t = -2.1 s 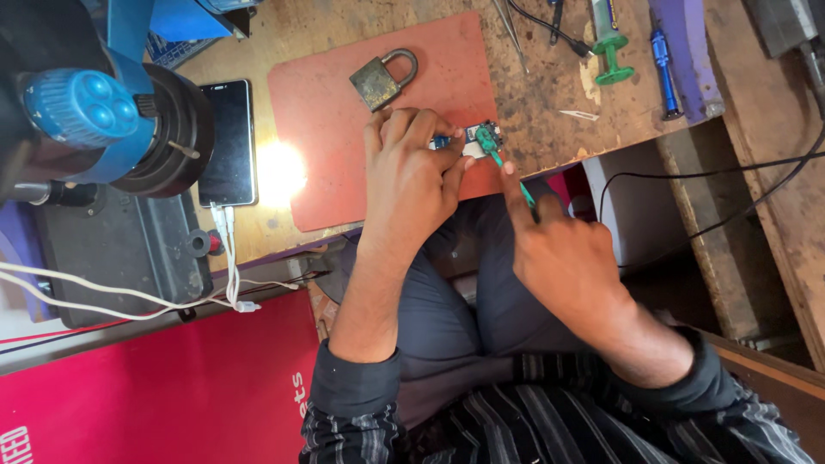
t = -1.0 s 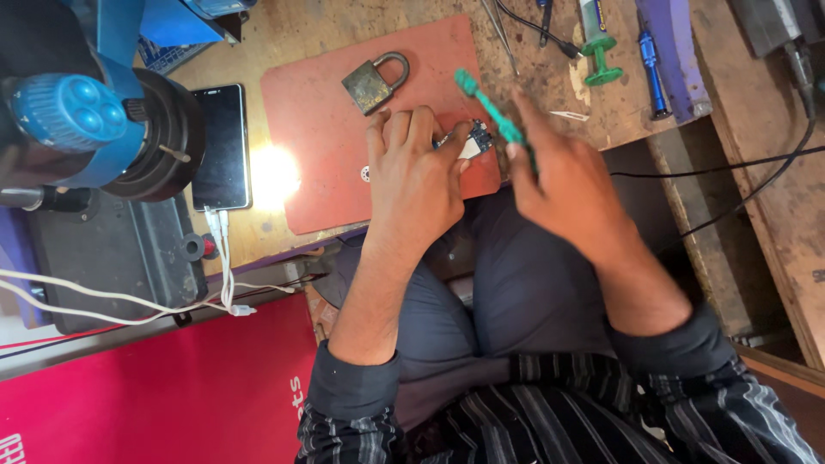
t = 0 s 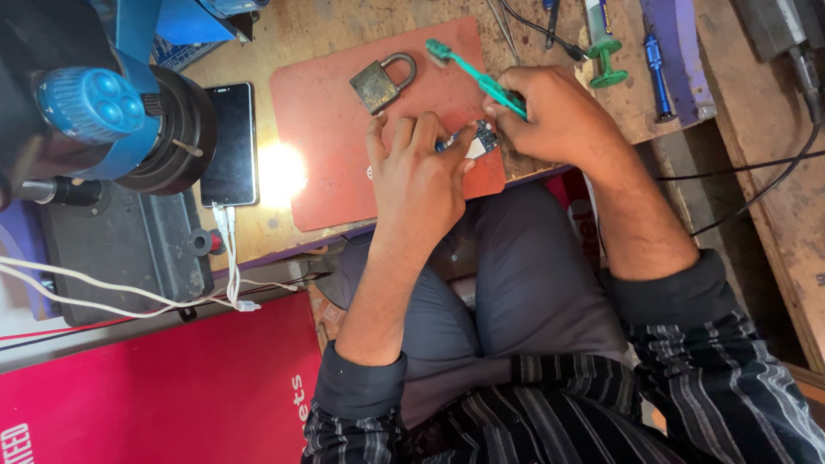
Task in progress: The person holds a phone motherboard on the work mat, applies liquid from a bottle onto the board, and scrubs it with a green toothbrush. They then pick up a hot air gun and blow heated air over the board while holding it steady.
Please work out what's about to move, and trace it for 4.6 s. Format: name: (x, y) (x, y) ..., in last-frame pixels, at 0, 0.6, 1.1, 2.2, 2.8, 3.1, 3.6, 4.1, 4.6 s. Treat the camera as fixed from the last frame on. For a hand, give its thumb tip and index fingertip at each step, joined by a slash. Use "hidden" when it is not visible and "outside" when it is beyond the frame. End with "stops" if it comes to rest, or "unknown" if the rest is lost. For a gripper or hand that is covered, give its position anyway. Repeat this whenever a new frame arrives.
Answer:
green toothbrush: (492, 88) (507, 155) (511, 150) (513, 161) (516, 161) (561, 148) (526, 156) (529, 159) (538, 160)
left hand: (469, 163)/(474, 127) (461, 164)/(476, 131) (457, 164)/(477, 129) (469, 158)/(464, 140) (471, 158)/(466, 141) (454, 166)/(465, 144) (449, 164)/(453, 142) (452, 163)/(451, 138) (453, 160)/(453, 133)
right hand: (495, 110)/(505, 104) (524, 216)/(519, 150) (538, 215)/(517, 147) (555, 218)/(516, 154) (564, 212)/(520, 154) (594, 177)/(580, 137) (566, 190)/(508, 149) stops

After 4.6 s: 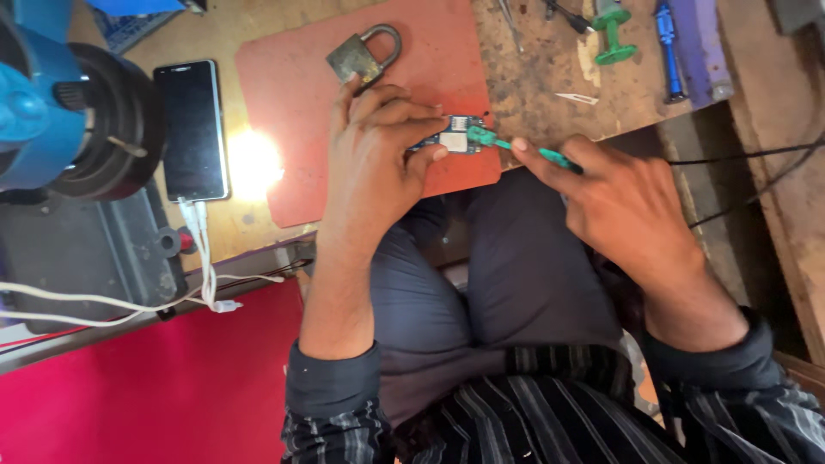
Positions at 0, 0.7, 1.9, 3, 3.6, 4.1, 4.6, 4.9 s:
green toothbrush: (539, 151) (521, 151) (539, 160) (561, 149) (537, 148) (495, 190) (494, 199) (482, 195)
right hand: (568, 182)/(505, 141) (568, 192)/(504, 145) (571, 188)/(508, 143) (593, 180)/(534, 138) (564, 183)/(503, 142) (515, 237)/(485, 167) (499, 245)/(494, 166) (489, 244)/(478, 165)

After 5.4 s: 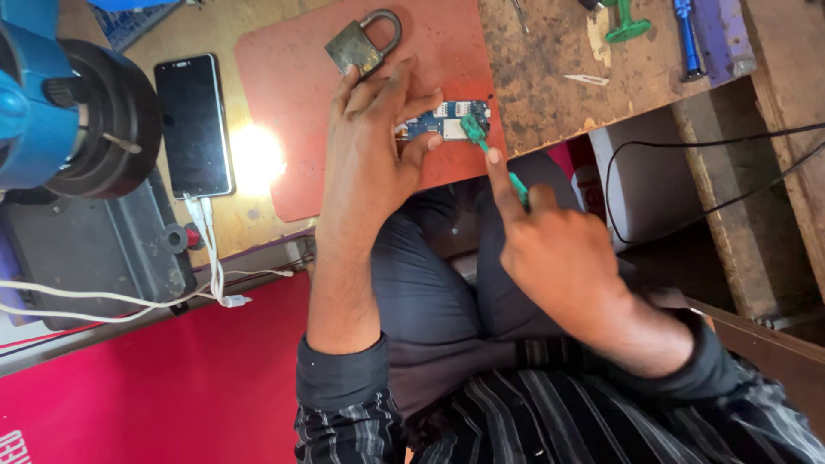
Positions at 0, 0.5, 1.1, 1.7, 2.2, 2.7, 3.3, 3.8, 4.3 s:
green toothbrush: (509, 178) (497, 170) (493, 186) (526, 143) (504, 176) (478, 187) (491, 124) hidden hidden
blue phone motherboard: (429, 122) (431, 124) (429, 122) (428, 123) (424, 125) (424, 127) (426, 127) (419, 126) (412, 126)
left hand: (438, 136)/(410, 59) (437, 134)/(415, 68) (437, 138)/(428, 84) (433, 140)/(431, 93) (432, 141)/(428, 93) (411, 148)/(429, 97) (443, 147)/(433, 95) (441, 148)/(423, 99) (423, 144)/(401, 92)
right hand: (520, 225)/(494, 142) (515, 225)/(483, 143) (505, 229)/(482, 151) (563, 184)/(507, 134) (524, 216)/(483, 144) (500, 231)/(467, 163) (525, 173)/(498, 101) unknown

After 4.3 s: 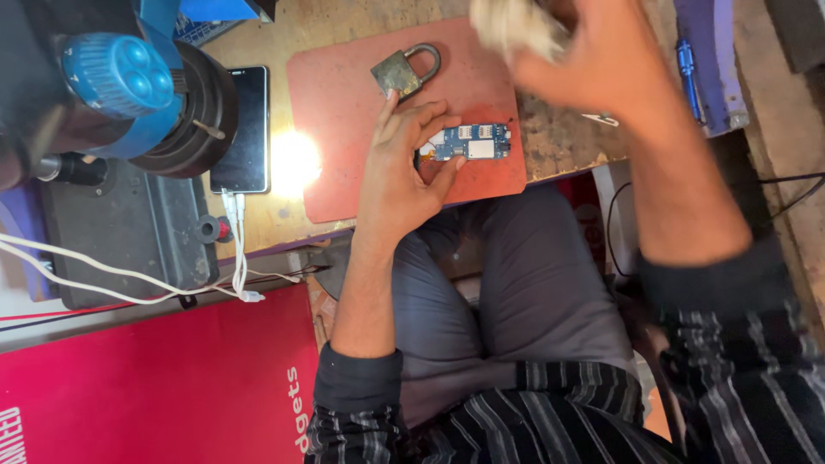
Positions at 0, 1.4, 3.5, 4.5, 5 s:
green toothbrush: hidden (566, 48) (583, 62) (513, 189) (524, 185)
small grimy needle-tip bottle: (516, 26) (520, 152) hidden hidden hidden
right hand: (531, 78)/(521, 27) (536, 183)/(535, 125) (575, 40)/(603, 28) (534, 216)/(519, 192) (538, 209)/(532, 188)

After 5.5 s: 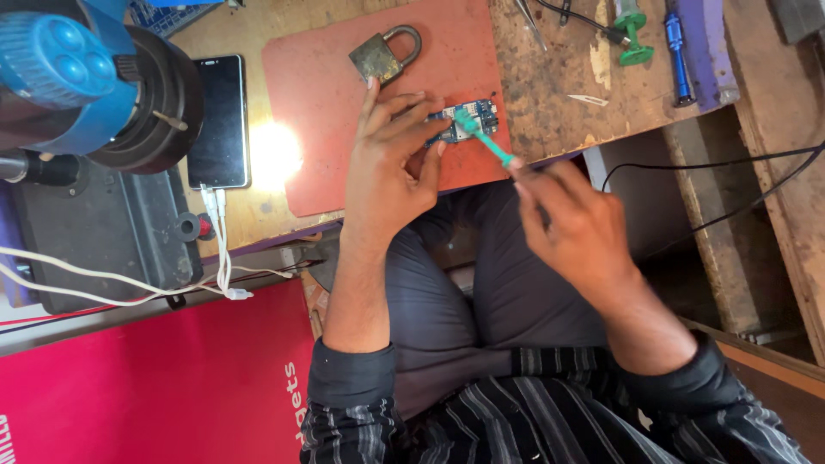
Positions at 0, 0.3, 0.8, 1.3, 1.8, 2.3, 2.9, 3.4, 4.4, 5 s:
green toothbrush: (511, 161) (527, 166) (515, 160) (493, 184) (536, 159) (527, 162) (512, 160) (491, 157) (529, 169) (521, 168)
left hand: (436, 147)/(446, 124) (443, 141)/(447, 130) (450, 136)/(446, 125) (423, 155)/(445, 125) (464, 139)/(446, 125) (465, 138)/(449, 124) (464, 137)/(446, 126) (459, 141)/(447, 118) (448, 143)/(444, 129) (448, 143)/(444, 132)
right hand: (523, 192)/(515, 167) (535, 199)/(524, 166) (522, 197)/(512, 163) (510, 225)/(498, 191) (552, 190)/(543, 167) (538, 196)/(532, 163) (521, 198)/(511, 155) (507, 194)/(494, 158) (538, 207)/(531, 177) (535, 201)/(528, 173)

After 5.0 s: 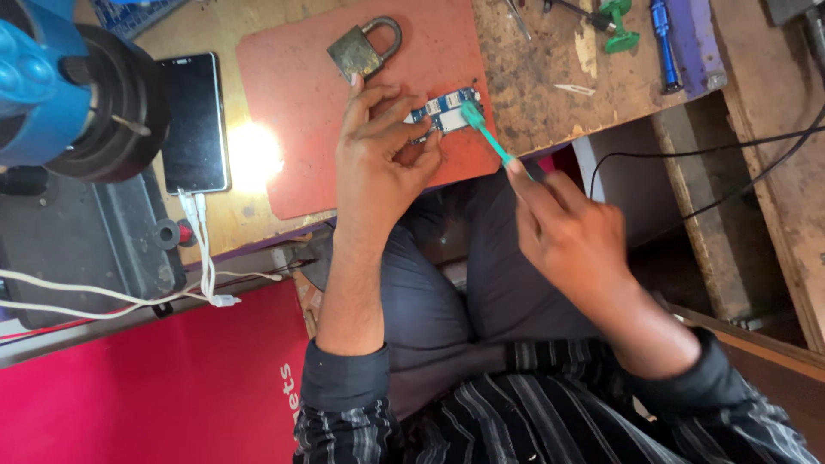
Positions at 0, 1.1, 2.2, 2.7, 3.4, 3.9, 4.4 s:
green toothbrush: (509, 161) (518, 190) outside stops
blue phone motherboard: (428, 115) (430, 114) (418, 129) stops
left hand: (433, 139)/(428, 127) (432, 138)/(427, 124) outside outside outside outside outside
right hand: (524, 196)/(515, 167) (533, 219)/(518, 185) (575, 185)/(594, 146) (576, 171)/(595, 123) (578, 211)/(597, 159) outside outside

